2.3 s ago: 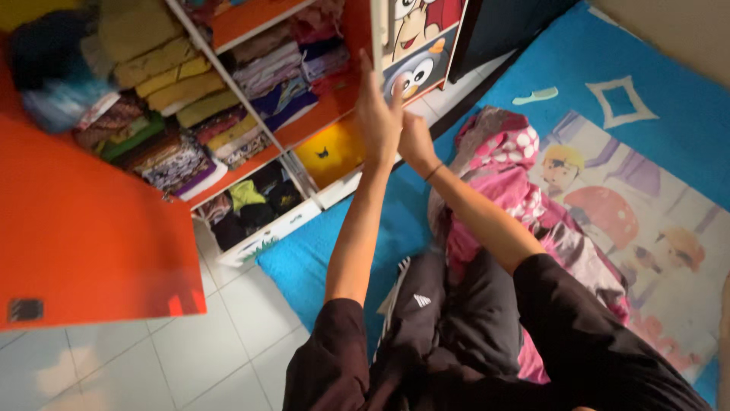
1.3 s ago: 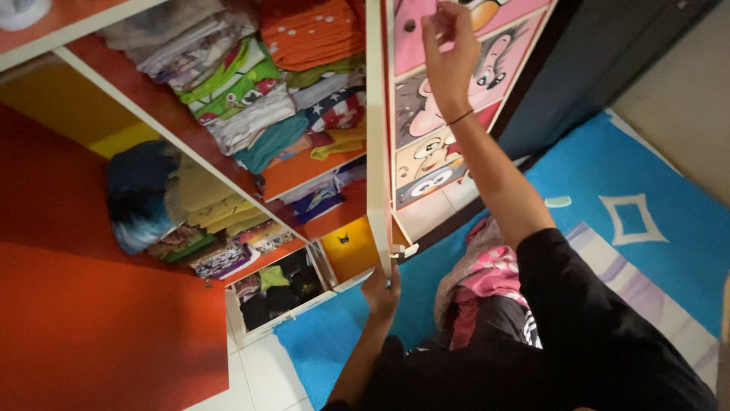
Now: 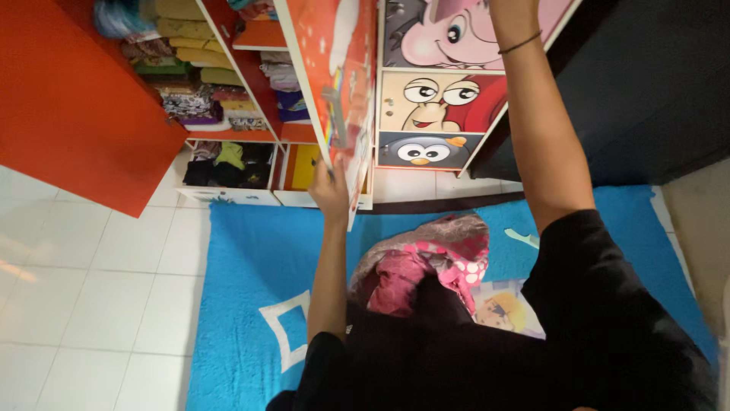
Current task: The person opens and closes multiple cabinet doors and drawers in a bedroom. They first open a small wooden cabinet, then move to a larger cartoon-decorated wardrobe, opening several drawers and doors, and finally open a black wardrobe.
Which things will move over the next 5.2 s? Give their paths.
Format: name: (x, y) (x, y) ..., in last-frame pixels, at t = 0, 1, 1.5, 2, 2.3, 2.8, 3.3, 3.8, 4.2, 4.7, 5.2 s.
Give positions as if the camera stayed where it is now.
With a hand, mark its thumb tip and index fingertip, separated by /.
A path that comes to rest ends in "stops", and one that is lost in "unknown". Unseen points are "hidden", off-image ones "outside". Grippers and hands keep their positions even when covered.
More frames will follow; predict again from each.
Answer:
tall red cartoon wardrobe door with handle: (336, 86) (340, 81) (341, 77) (350, 81) (354, 89) (356, 82) (358, 94) stops
small pink hedgehog cabinet door: (456, 32) (456, 32) (456, 32) (456, 32) (456, 32) (456, 32) (449, 25) (470, 75) (501, 107) (572, 108) (617, 102)
left hand: (339, 157)/(334, 155) (347, 149)/(317, 132) (356, 150)/(329, 133) (364, 152)/(333, 133) (370, 155)/(340, 135) (374, 158)/(350, 141) (407, 170)/(405, 158) (433, 156)/(405, 134) (475, 178)/(478, 155) (449, 169)/(456, 156) (434, 153)/(435, 144)

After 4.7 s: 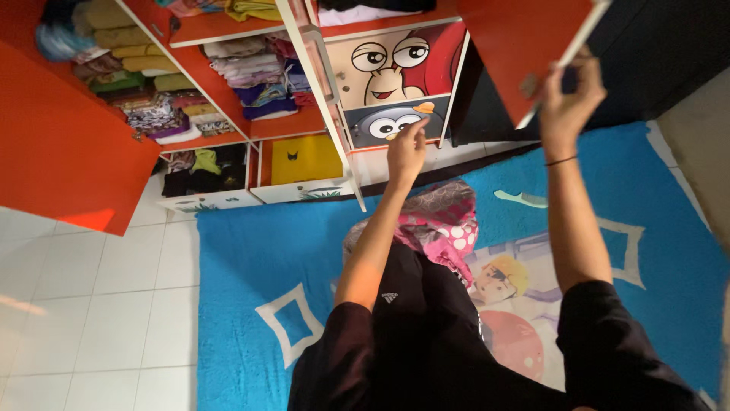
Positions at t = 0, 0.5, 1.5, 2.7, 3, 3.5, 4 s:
small pink hedgehog cabinet door: (530, 48) (578, 38) (606, 33) stops
small snail cartoon cabinet door: (394, 66) (394, 66) (422, 60) (527, 83) (530, 77) (528, 92) (528, 92)
small penguin cartoon cabinet door: (394, 123) (394, 123) (394, 123) (394, 123) (394, 123) (420, 111) (423, 113)
left hand: (423, 131)/(427, 118) (410, 122)/(409, 114) (379, 94)/(364, 83) (441, 162)/(441, 152) (417, 156)/(412, 148) (400, 132)/(379, 126) (394, 129)/(374, 118)
right hand: (558, 61)/(562, 66) (658, 37)/(650, 40) (560, 135)/(559, 131) (575, 120)/(575, 125) (576, 113)/(591, 106) (531, 165)/(557, 158) (531, 176)/(562, 167)

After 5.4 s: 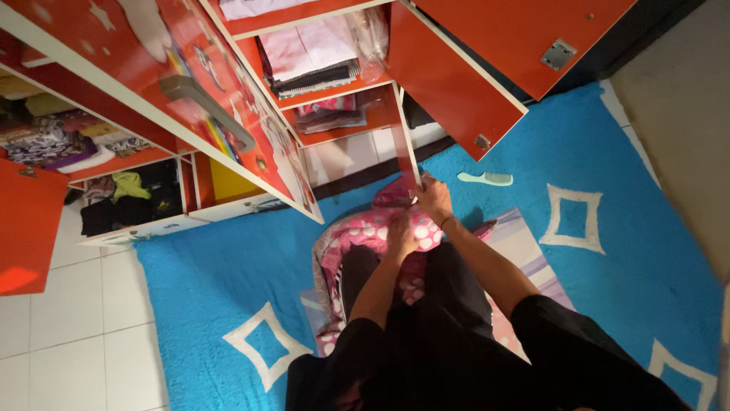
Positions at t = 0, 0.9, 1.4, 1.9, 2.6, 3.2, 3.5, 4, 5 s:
small pink hedgehog cabinet door: (530, 32) (530, 32) (530, 32) (530, 32) (483, 31) (478, 34) (471, 35) stops
small snail cartoon cabinet door: (454, 78) (454, 78) (454, 78) (437, 81) (435, 86) (432, 87) stops
small penguin cartoon cabinet door: (406, 135) (433, 146) (420, 153) (420, 153) (420, 153) (420, 153) (420, 153) (420, 153) (414, 143)
pink patterned blanket: (382, 234) (379, 249) (392, 269) stops
left hand: (418, 229)/(413, 204) (415, 271)/(411, 264) (451, 160)/(448, 131) (480, 137)/(478, 100) (463, 154)/(477, 127) (452, 155)/(453, 124) (453, 152)/(453, 128) (462, 150)/(465, 123) (467, 145)/(473, 105)
right hand: (415, 185)/(419, 185) (459, 167)/(470, 161) (475, 157)/(495, 141) (479, 139)/(491, 127) (516, 80)/(521, 75) (494, 105)/(497, 109) (485, 113)/(485, 116) (485, 124)/(487, 108) (453, 169)/(452, 165)

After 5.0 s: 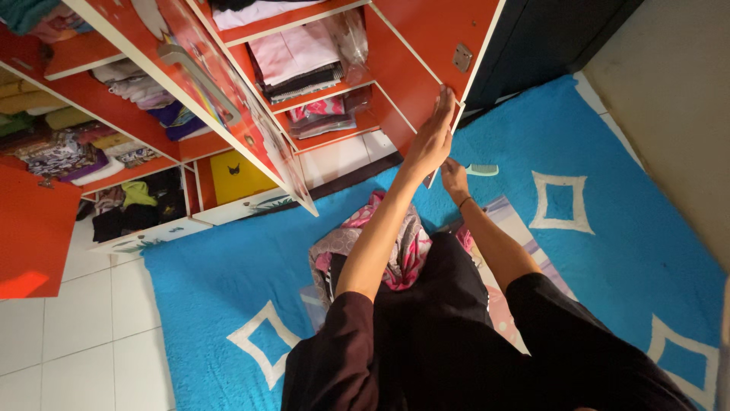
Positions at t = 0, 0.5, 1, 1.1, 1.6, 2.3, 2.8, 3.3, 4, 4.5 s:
small pink hedgehog cabinet door: (443, 34) (428, 14) outside outside outside outside stops
small snail cartoon cabinet door: (411, 82) (393, 58) stops
black wardrobe door with mirror: (516, 46) (516, 46) (516, 46) (516, 46) (516, 46) (516, 46) (516, 46) (516, 46) (516, 46) outside
left hand: (446, 128)/(447, 89) (442, 95)/(435, 54) (463, 70)/(442, 31) (463, 70)/(443, 30) (466, 75)/(442, 35) (396, 119)/(361, 84) (398, 57)/outside unknown
right hand: (441, 158)/(440, 155) outside unknown

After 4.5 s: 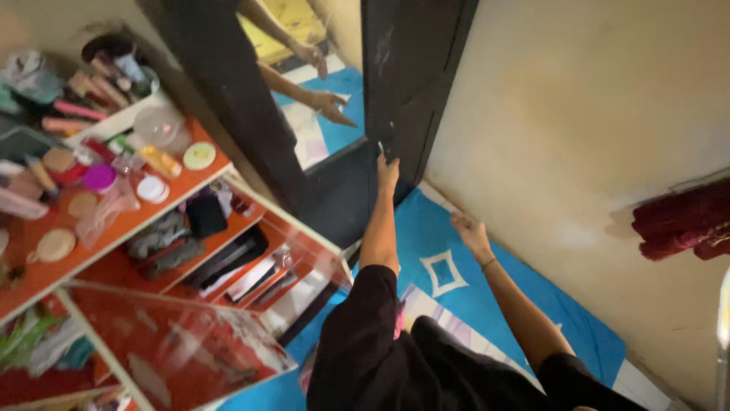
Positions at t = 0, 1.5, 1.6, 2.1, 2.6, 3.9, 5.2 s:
black wardrobe door with mirror: (308, 86) (317, 124) (317, 137) (337, 173) (316, 185) (203, 206) (203, 206)
plain black wardrobe door: (416, 80) (416, 80) (416, 80) (416, 80) (416, 80) (416, 80) (428, 22)
left hand: (400, 149)/(383, 139) (407, 247)/(385, 233) (407, 252)/(392, 243) (366, 253)/(337, 232) (374, 260)/(339, 246) (388, 117)/(369, 101) (370, 58)/(365, 55)
right hand: (450, 214)/(449, 210) (397, 170)/(402, 165) (394, 179)/(397, 174) (371, 218)/(373, 208) (369, 254)/(368, 238) (414, 137)/(408, 119) (407, 70)/(406, 36)

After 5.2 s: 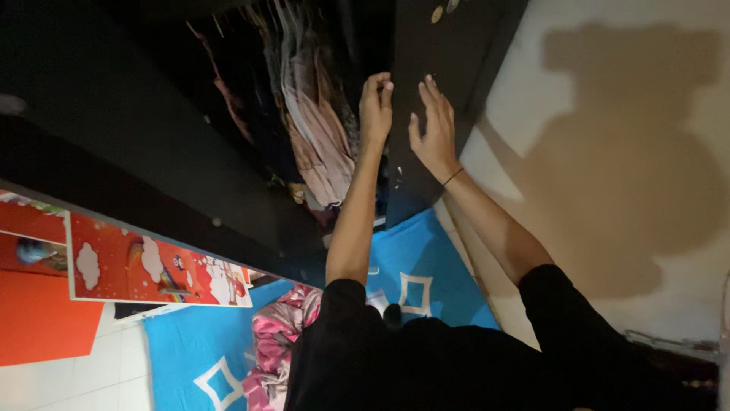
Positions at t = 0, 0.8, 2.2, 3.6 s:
plain black wardrobe door: (445, 80) (515, 98) (541, 119) (397, 242)
left hand: (389, 81)/(387, 74) (501, 135)/(495, 131) (551, 153)/(563, 130) outside/(145, 399)
right hand: (414, 113)/(423, 81) (482, 138)/(518, 108) (526, 151)/(583, 135) (241, 273)/(199, 284)

